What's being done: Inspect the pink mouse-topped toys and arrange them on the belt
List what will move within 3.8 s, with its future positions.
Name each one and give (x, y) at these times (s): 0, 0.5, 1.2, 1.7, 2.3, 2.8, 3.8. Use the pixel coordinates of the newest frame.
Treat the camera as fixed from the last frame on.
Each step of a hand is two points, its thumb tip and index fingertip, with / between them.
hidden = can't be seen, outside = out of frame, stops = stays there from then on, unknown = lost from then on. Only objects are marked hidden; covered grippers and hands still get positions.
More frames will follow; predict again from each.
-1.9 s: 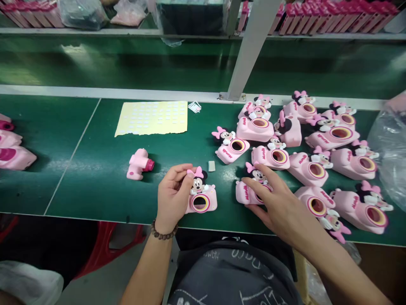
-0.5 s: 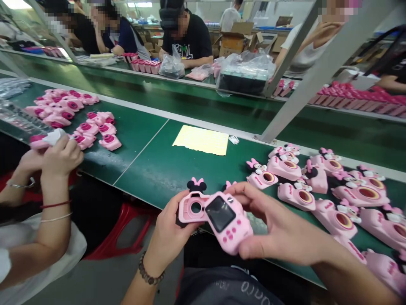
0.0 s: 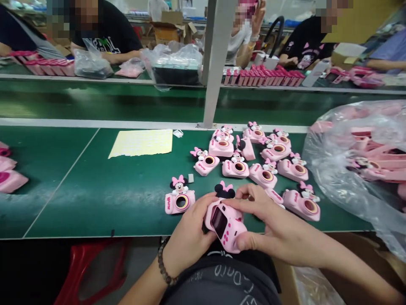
pink Minnie Mouse camera case: (219, 206) (237, 199) (237, 196) (244, 197) (237, 196) (239, 193) (250, 191)
pink toy camera body: (226, 226) (227, 215) (221, 209) (226, 209) (221, 208) (224, 205) (233, 203)
left hand: (216, 227)/(219, 199) (241, 247)/(223, 195) (232, 221)/(217, 193) (233, 223)/(221, 194) (231, 221)/(218, 194) (235, 218)/(220, 189) (234, 217)/(224, 190)
right hand: (237, 244)/(221, 203) (238, 218)/(229, 199) (238, 212)/(235, 204) (239, 218)/(239, 205) (232, 218)/(233, 192) (237, 208)/(232, 194) (245, 226)/(252, 185)

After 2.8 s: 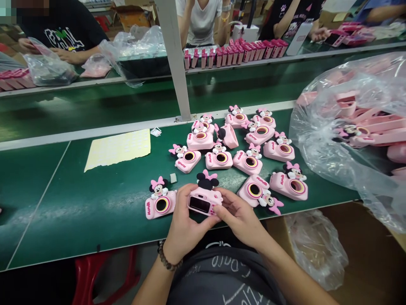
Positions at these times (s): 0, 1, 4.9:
pink Minnie Mouse camera case: (160, 203) (160, 203) (184, 192)
pink Minnie Mouse camera case: (206, 195) (210, 197) (253, 93)
pink toy camera body: (204, 204) (212, 201) hidden
right hand: (215, 206)/(211, 191) (222, 225)/(227, 180) (195, 170)/(194, 177)

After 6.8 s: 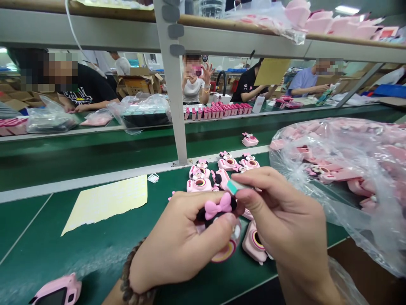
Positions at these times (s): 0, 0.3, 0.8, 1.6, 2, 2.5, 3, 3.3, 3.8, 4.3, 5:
pink Minnie Mouse camera case: (220, 227) (223, 236) (223, 233) (214, 217) (221, 236) (215, 230) (215, 231) (215, 234) (215, 229) (219, 229) (220, 225)
small white and green eraser: (235, 187) (239, 195) (233, 202) (224, 208) (255, 200) hidden hidden hidden hidden hidden hidden
left hand: (234, 217)/(221, 242) (235, 213)/(225, 236) (234, 212)/(227, 234) (233, 215)/(225, 229) (233, 211)/(248, 206) (218, 193)/(227, 206) (199, 178)/(213, 208) (197, 180)/(217, 204) (204, 198)/(219, 198) (205, 203)/(222, 211) (211, 202)/(226, 197)
right hand: (240, 188)/(234, 181) (244, 198)/(239, 186) (233, 204)/(230, 194) (226, 211)/(222, 201) (263, 202)/(255, 184) (214, 240)/(204, 226) (219, 239)/(213, 219) (239, 253)/(234, 211) (222, 245)/(232, 206) (223, 247)/(233, 210) (228, 236)/(231, 204)

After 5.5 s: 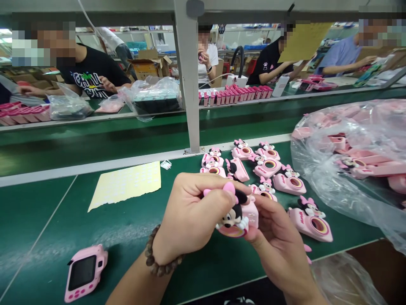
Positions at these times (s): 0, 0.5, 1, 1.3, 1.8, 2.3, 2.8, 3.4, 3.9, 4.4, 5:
pink Minnie Mouse camera case: (236, 215) (230, 219) (227, 223) (172, 194) (173, 197) (174, 201) stops
pink Minnie Mouse camera case: hidden hidden hidden (201, 196) (201, 196) (206, 205) (167, 298) (171, 274) (191, 250) (187, 250) (200, 249)
pink toy camera body: (84, 272) (84, 272) (84, 272) (84, 272) (84, 272) (84, 272) (84, 272) outside (200, 289) (172, 299) outside
left hand: (235, 192)/(252, 205) (224, 162)/(250, 181) (245, 177)/(252, 191) (182, 158)/(181, 173) (178, 166)/(179, 171) (203, 253)/(180, 219) outside/(150, 297) (177, 299)/(155, 272) (199, 271)/(186, 242) (195, 274)/(184, 240) (211, 287)/(192, 250)
right hand: (242, 228)/(248, 198) (247, 227)/(249, 198) (242, 235)/(241, 200) (226, 233)/(225, 213) (215, 227)/(213, 212) (208, 224)/(213, 222) outside/(109, 247) (104, 293)/(114, 256) (208, 281)/(204, 242) (191, 295)/(182, 244) (209, 275)/(206, 256)

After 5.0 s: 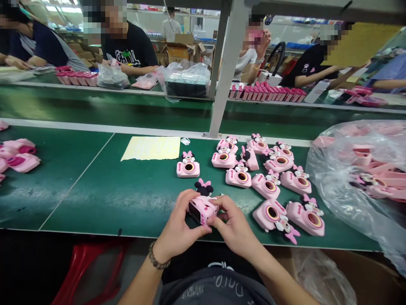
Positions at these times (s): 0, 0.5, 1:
pink Minnie Mouse camera case: (204, 205) (213, 196) (220, 198)
pink toy camera body: (202, 212) (212, 202) (221, 204)
left hand: (208, 228)/(200, 198) (218, 211)/(214, 191) (220, 209)/(225, 186)
right hand: (209, 218)/(209, 206) (222, 204)/(222, 195) (244, 198)/(235, 188)

